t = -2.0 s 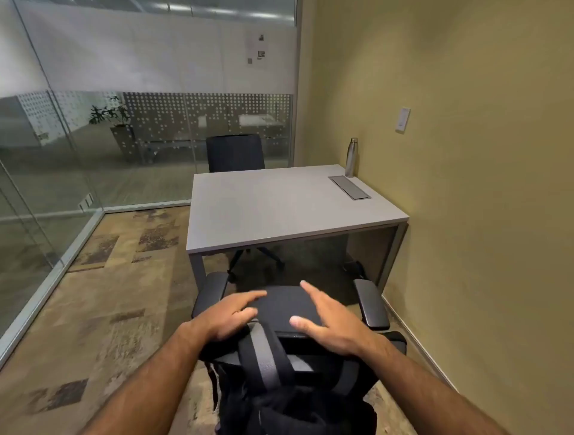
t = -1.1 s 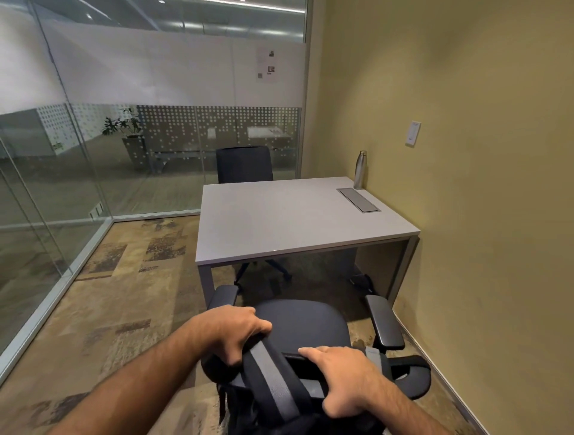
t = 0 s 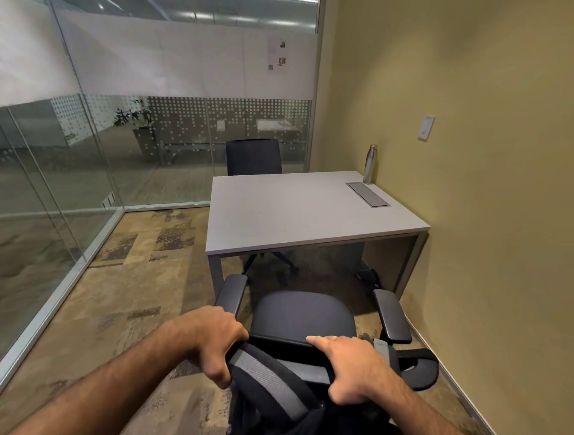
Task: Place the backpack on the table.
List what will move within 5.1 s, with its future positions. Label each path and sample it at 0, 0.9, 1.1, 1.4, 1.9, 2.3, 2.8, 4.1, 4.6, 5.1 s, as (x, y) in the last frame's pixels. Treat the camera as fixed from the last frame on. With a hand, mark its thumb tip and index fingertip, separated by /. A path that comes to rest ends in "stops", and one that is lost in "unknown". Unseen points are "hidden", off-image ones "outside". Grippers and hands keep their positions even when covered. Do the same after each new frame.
black backpack with grey stripes: (300, 414) (399, 433) outside outside (551, 429) outside outside (487, 215) (448, 179) (419, 167)
left hand: (224, 381)/(225, 355) (338, 427)/(358, 403) (368, 428)/(391, 405) unknown
right hand: (335, 388)/(307, 333) (402, 363)/(423, 369) (431, 374)/(442, 377) (472, 406)/(470, 405) (512, 299)/(565, 345) outside outside (518, 203)/(522, 192) (477, 157)/(485, 147) (445, 139)/(450, 133)

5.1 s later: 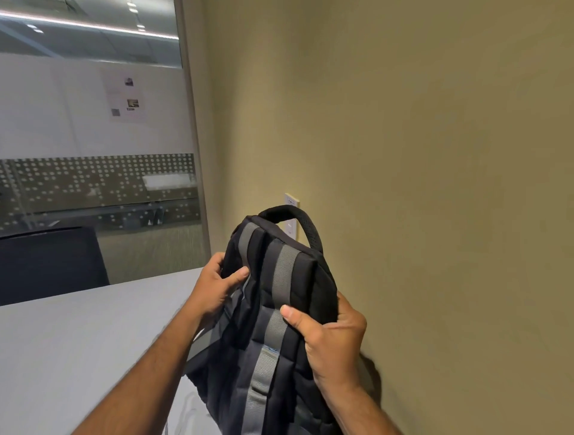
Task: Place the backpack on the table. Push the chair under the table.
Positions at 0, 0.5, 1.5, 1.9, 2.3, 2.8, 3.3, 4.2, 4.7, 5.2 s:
black backpack with grey stripes: (265, 341) (257, 314) (258, 329) (257, 332) (251, 334) stops
left hand: (246, 267)/(241, 258) (251, 249)/(249, 241) (243, 265)/(238, 251) (237, 340)/(217, 302) outside/(155, 405) unknown
right hand: (282, 307)/(299, 281) (256, 273)/(271, 262) (263, 292)/(310, 272) (261, 350)/(305, 299) outside/(300, 387) unknown

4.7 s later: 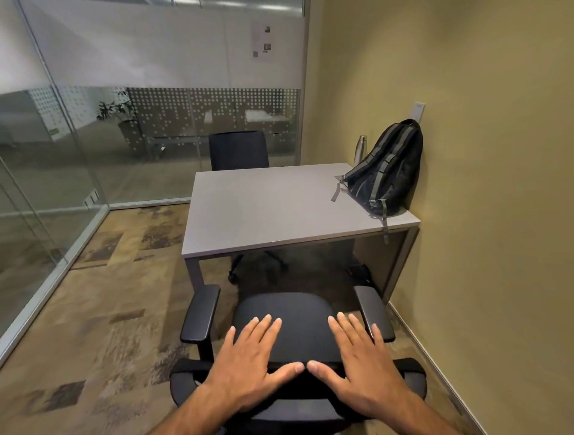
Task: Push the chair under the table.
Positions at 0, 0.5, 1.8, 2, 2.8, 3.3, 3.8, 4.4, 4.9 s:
black office chair with armrests: (291, 354) (292, 352) (295, 303) (299, 295) (295, 288) (293, 286) (296, 290) stops
left hand: (300, 366)/(278, 314) (306, 388)/(276, 329) (326, 281)/(291, 257) (326, 268)/(292, 247) (328, 246)/(296, 229) (320, 243)/(291, 227) (322, 254)/(292, 233) (319, 245)/(291, 225) (321, 249)/(291, 228)
right hand: (314, 362)/(330, 313) (321, 382)/(336, 333) (336, 278)/(343, 250) (334, 266)/(342, 238) (334, 245)/(336, 220) (327, 241)/(330, 219) (330, 250)/(335, 227) (327, 240)/(333, 218) (329, 244)/(336, 221)

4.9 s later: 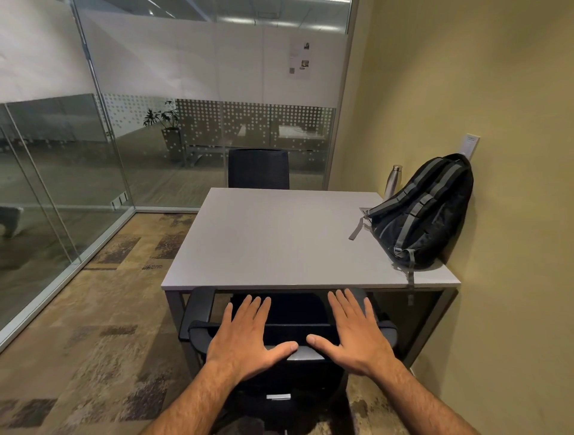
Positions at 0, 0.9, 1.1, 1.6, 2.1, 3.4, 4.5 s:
black office chair with armrests: (289, 345) (277, 349) (277, 349) (277, 349) (284, 345) (286, 338) (266, 294)
left hand: (294, 342)/(267, 295) (338, 287)/(309, 254) (346, 280)/(323, 250) (361, 296)/(342, 280) (363, 302)/(354, 305) (350, 320)/(342, 318) (211, 274)/(199, 268)
right hand: (310, 333)/(332, 290) (356, 284)/(373, 257) (364, 280)/(384, 259) (370, 285)/(386, 279) (359, 298)/(361, 301) (355, 316)/(357, 318) (216, 280)/(231, 269)

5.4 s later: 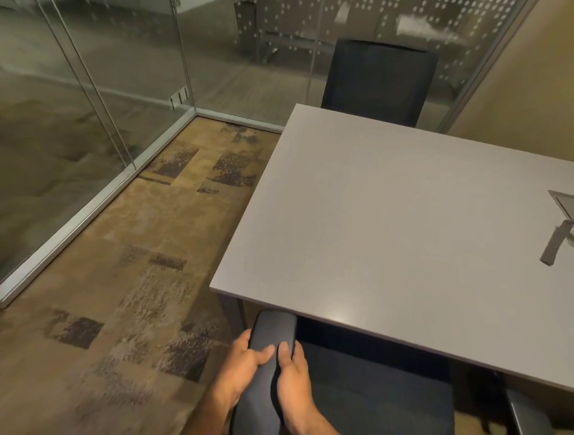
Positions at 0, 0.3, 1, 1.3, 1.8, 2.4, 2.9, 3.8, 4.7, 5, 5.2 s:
black office chair with armrests: (372, 395) (367, 393) (368, 393) (374, 389) (374, 389) (374, 389) (374, 389) (396, 395) (394, 350) (392, 339) (390, 341)
left hand: (270, 353)/(269, 339) (267, 366)/(266, 349) (269, 367)/(255, 349) (281, 350)/(258, 320) (422, 388)/(359, 287) unknown
right hand: (282, 346)/(280, 340) (278, 356)/(278, 350) (278, 359)/(287, 353) (319, 357)/(334, 338) (451, 415)/(470, 323) unknown

